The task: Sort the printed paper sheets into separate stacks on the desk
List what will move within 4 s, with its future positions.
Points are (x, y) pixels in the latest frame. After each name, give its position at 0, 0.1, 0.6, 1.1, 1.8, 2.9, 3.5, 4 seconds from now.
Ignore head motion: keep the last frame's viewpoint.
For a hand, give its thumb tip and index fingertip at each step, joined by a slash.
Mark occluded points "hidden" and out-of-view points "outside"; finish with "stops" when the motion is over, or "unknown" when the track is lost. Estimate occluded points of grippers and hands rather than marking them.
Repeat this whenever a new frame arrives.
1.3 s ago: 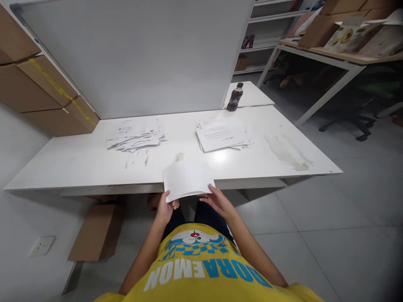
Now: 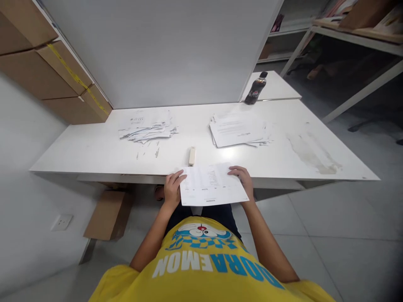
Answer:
white printed paper sheets: (212, 185) (211, 185) (219, 188) (222, 177) (222, 173) (241, 127) stops
left hand: (183, 183)/(186, 177) (184, 180)/(188, 174) (189, 180)/(193, 174) (192, 174)/(199, 161) (193, 172)/(197, 161) (151, 129)/(147, 124) (157, 121)/(152, 117) (155, 126)/(157, 126)
right hand: (228, 180)/(228, 176) (228, 182)/(227, 177) (238, 182)/(238, 181) (243, 177)/(238, 170) (244, 166)/(242, 164) (254, 145)/(263, 141) (254, 145)/(258, 142) (257, 144)/(259, 142)

